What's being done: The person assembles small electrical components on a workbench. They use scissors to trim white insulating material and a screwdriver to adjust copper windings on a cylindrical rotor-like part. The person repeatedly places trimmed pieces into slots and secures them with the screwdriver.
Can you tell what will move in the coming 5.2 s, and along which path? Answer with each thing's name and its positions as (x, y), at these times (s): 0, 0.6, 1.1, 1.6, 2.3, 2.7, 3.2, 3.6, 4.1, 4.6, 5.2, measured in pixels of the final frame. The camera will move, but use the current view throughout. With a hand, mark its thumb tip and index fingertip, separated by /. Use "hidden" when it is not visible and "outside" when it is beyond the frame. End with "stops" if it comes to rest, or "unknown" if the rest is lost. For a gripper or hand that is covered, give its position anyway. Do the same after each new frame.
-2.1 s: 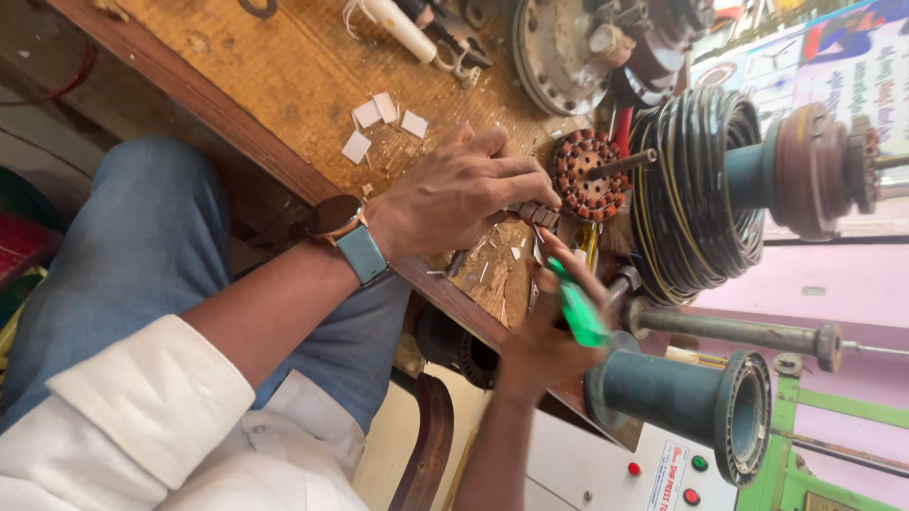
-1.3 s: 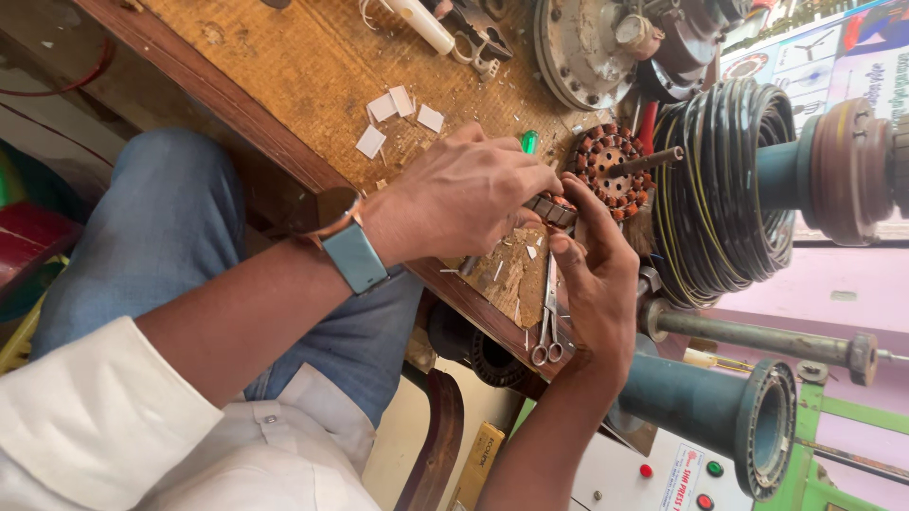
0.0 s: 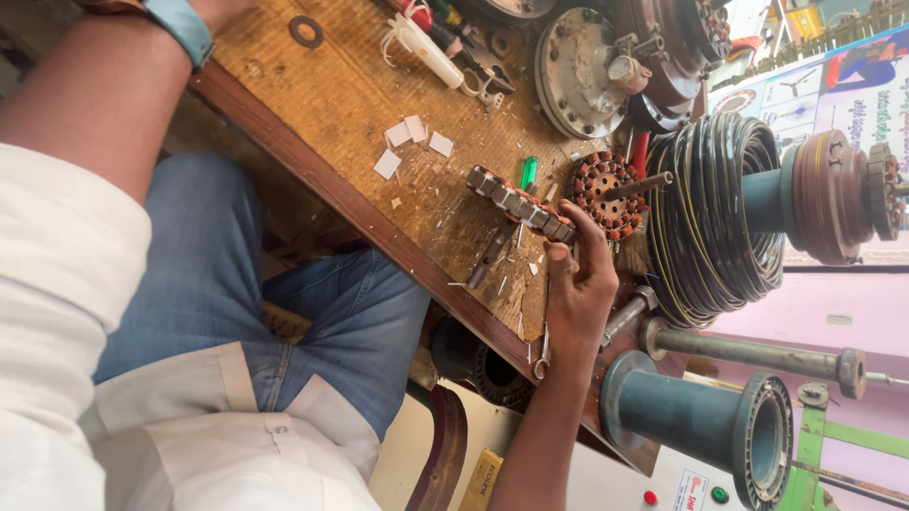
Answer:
steel scissors: (544, 352) (544, 352) (544, 352) (544, 352) (544, 352) (544, 352) (550, 323) (549, 357) (594, 437) (523, 366) (484, 355)
small white insulation piece: hidden hidden hidden hidden hidden hidden (467, 346) (496, 349) (536, 353) (552, 314) (523, 294)
right hand: (553, 241)/(569, 209) (549, 248)/(572, 211) (548, 244)/(571, 209) (552, 245)/(570, 210) (622, 339)/(612, 309) (565, 376)/(570, 361) (548, 365)/(570, 355) (538, 402)/(565, 382) (508, 415)/(531, 391) (470, 451)/(459, 375) (429, 441)/(427, 389)

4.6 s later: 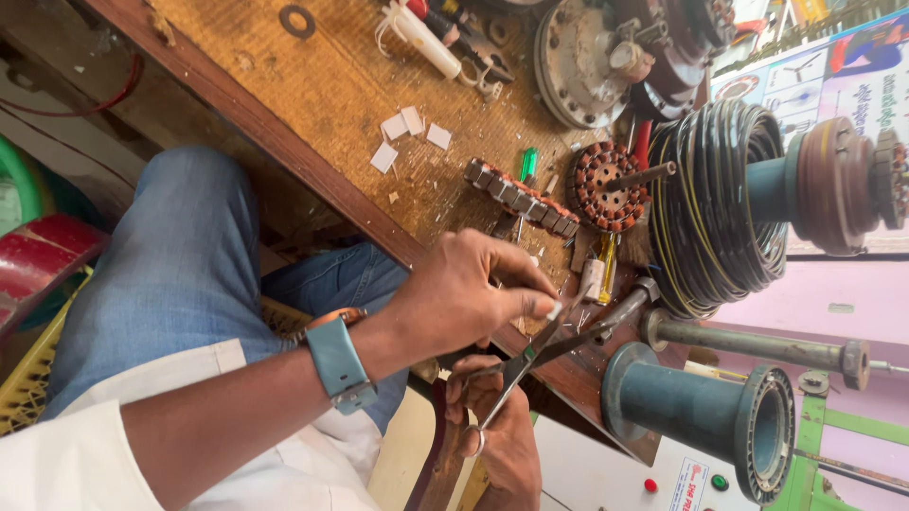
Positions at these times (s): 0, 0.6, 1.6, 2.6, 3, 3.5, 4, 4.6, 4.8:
copper-wound stator with shaft: (521, 199) (521, 199) (521, 199) (521, 199) (521, 199) (521, 199) (521, 199) (555, 216) (561, 199)
steel scissors: (523, 365) (485, 353) (464, 354) (565, 380) (562, 307) (551, 314) stops
small white insulation piece: (552, 308) (522, 289) (498, 278) (492, 282) (496, 306) (505, 332) (536, 339) (609, 272) (605, 227)
left hand: (546, 307)/(553, 299) (518, 281)/(518, 274) (490, 274)/(487, 266) (495, 290)/(497, 280) (496, 312)/(503, 301) (498, 326)/(505, 315) (526, 347)/(510, 320) (538, 198)/(614, 161) (542, 198)/(623, 126)
right hand: (471, 446)/(459, 369) (430, 435)/(427, 383) (416, 439)/(420, 403) (519, 415)/(518, 391) (551, 363)/(567, 339) (537, 356)/(528, 325) (540, 349)/(538, 334) (611, 270)/(620, 269) (611, 228)/(622, 227)

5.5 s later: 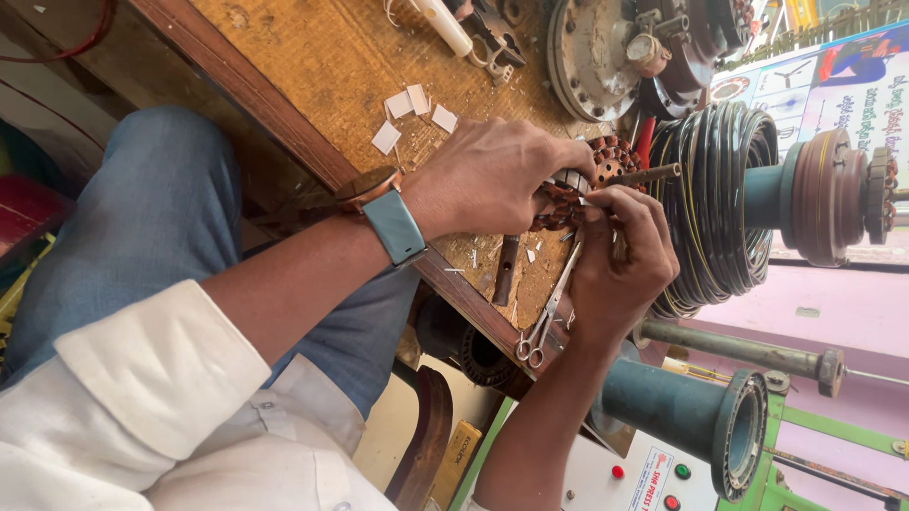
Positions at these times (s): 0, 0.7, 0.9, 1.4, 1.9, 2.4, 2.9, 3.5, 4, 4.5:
copper-wound stator with shaft: (560, 196) (555, 193) (544, 204) (560, 215) (560, 216) (545, 214) (535, 228) (526, 239) (526, 248) (525, 239)
small white insulation piece: (584, 202) (588, 203) (572, 214) (565, 229) (564, 225) (555, 221) (545, 244) (535, 259) hidden hidden
left hand: (549, 206)/(586, 171) (570, 212)/(596, 139) (563, 215)/(583, 161) (537, 232)/(533, 210) (539, 226)/(536, 204) (536, 232)/(537, 201) (535, 266)/(552, 204) (531, 270)/(528, 212) (532, 268)/(525, 221) (521, 267)/(527, 213)
right hand: (594, 205)/(599, 194) (586, 216)/(601, 199) (579, 225)/(594, 210) (577, 238)/(586, 228) (570, 234)/(580, 219) (553, 230)/(578, 212) (542, 247)/(577, 216) (529, 262)/(564, 228) (535, 262)/(562, 238) (512, 245)/(560, 217)

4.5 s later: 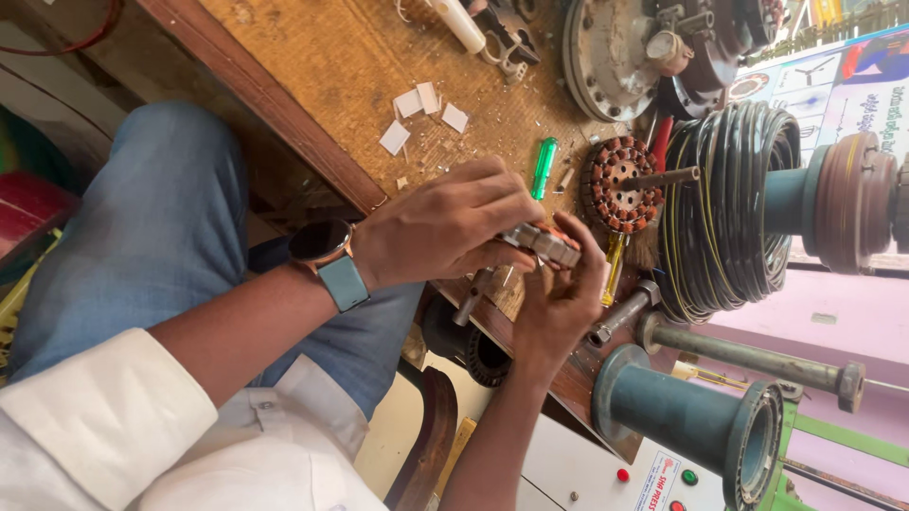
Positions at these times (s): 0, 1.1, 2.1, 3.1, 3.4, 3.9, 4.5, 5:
green-handled screwdriver: (543, 170) (543, 170) (543, 170) (678, 194) (716, 201) (691, 317) (634, 313) (624, 323)
copper-wound stator with shaft: (537, 243) (564, 222) (562, 219) (569, 222) (573, 224) (575, 230) (576, 230) (568, 224)
left hand: (532, 272)/(540, 217) (536, 221)/(586, 196) (530, 203)/(635, 166) (534, 218)/(612, 189) (531, 209)/(606, 192) (536, 217)/(594, 202) (549, 234)/(588, 209) (529, 223)/(598, 203)
right hand: (522, 249)/(573, 220) (531, 261)/(576, 241) (606, 192)/(611, 178) (547, 166)/(541, 130) (736, 199)/(741, 177) (672, 300)/(814, 334) (616, 304)/(686, 310) (612, 304)/(699, 322)

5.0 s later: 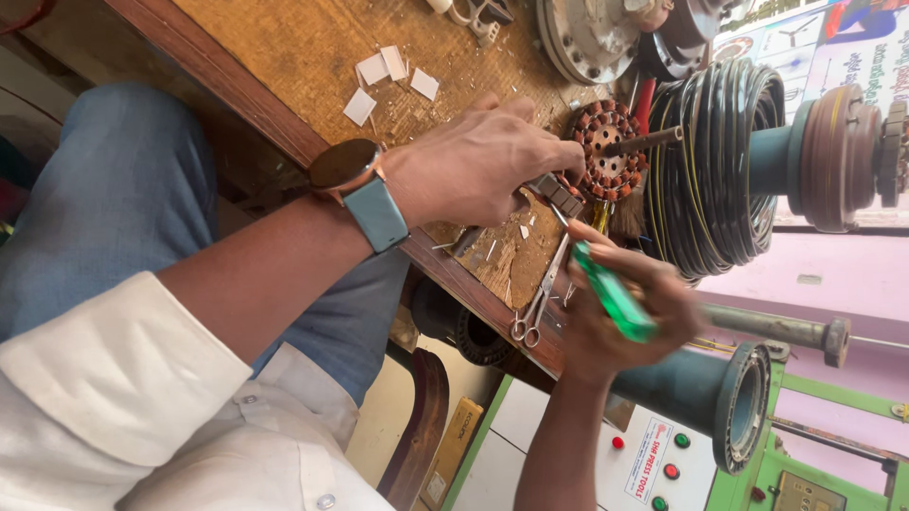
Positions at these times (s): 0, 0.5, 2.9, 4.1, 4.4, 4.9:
green-handled screwdriver: (608, 287) (574, 171) (508, 129) stops
copper-wound stator with shaft: (551, 192) (539, 180) (523, 167) (516, 160) stops
left hand: (511, 193)/(581, 168) (532, 204)/(556, 154) unknown
right hand: (598, 271)/(686, 283) (584, 196)/(619, 175) (539, 204)/(560, 166) (424, 265)/(428, 237) (411, 270)/(424, 247) (408, 277)/(418, 257)

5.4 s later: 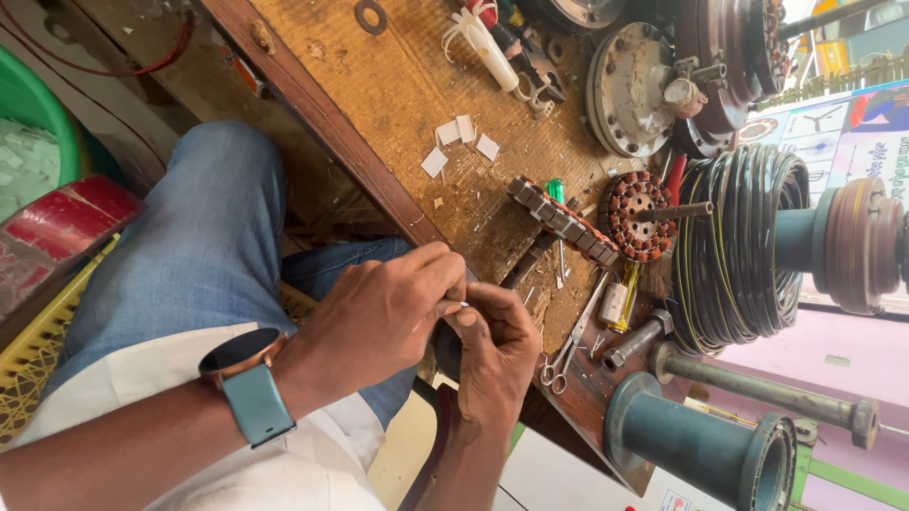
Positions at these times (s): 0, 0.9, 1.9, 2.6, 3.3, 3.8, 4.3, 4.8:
steel scissors: (572, 338) (572, 338) (573, 344) (579, 430) (512, 370) (491, 375) (586, 370) (583, 310)
small white insulation piece: (463, 304) hidden hidden (532, 226) (558, 319) (544, 295) (520, 303) (523, 343)
left hand: (451, 299)/(444, 289) (482, 294)/(489, 279) (428, 58)/(416, 50) (520, 213)/(532, 213) (556, 310)/(555, 308) (547, 280)/(544, 285) (521, 302)/(528, 290) (511, 341)/(527, 330)
right hand: (467, 309)/(472, 293) (488, 277)/(495, 287) (560, 386)/(574, 388) (535, 428)/(570, 403) (446, 435)/(441, 371) (430, 441)/(427, 402) (569, 402)/(595, 380) (564, 367)/(566, 343)

